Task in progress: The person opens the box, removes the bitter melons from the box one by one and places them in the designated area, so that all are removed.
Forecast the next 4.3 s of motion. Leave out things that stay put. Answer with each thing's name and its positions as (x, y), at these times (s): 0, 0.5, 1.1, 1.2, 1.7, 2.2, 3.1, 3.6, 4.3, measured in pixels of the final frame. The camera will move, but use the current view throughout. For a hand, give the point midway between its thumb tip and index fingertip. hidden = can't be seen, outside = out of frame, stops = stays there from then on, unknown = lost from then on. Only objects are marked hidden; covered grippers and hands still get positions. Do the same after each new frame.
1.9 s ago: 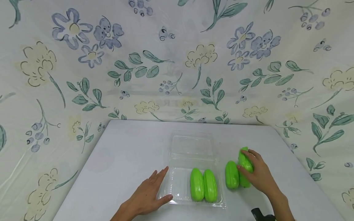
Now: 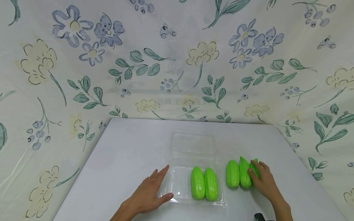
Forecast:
green bitter melon: (197, 183) (197, 183) (197, 183) (197, 183) (197, 183) (197, 183) (195, 184) (190, 182) (190, 180)
right hand: (247, 165) (247, 159) (227, 155) (220, 158) (201, 168) (194, 173) (187, 180) (182, 181) (182, 180)

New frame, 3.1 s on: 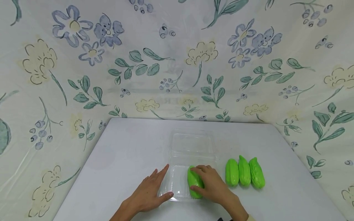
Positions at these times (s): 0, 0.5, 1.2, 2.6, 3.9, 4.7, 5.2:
green bitter melon: (194, 182) (190, 180) (190, 178) (222, 158) (269, 170) (268, 175) (270, 176)
right hand: (187, 179) (181, 180) (182, 179) (216, 154) (264, 165) (262, 166) (252, 155)

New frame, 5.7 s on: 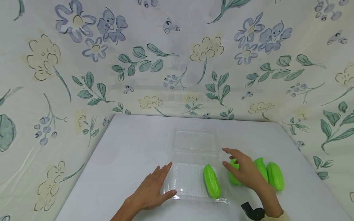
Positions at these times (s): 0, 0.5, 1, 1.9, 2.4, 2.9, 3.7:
green bitter melon: (212, 181) (212, 181) (210, 183) (214, 171) (251, 159) (279, 161) (289, 181)
right hand: (220, 156) (200, 168) (197, 174) (203, 166) (241, 154) (270, 155) (283, 170)

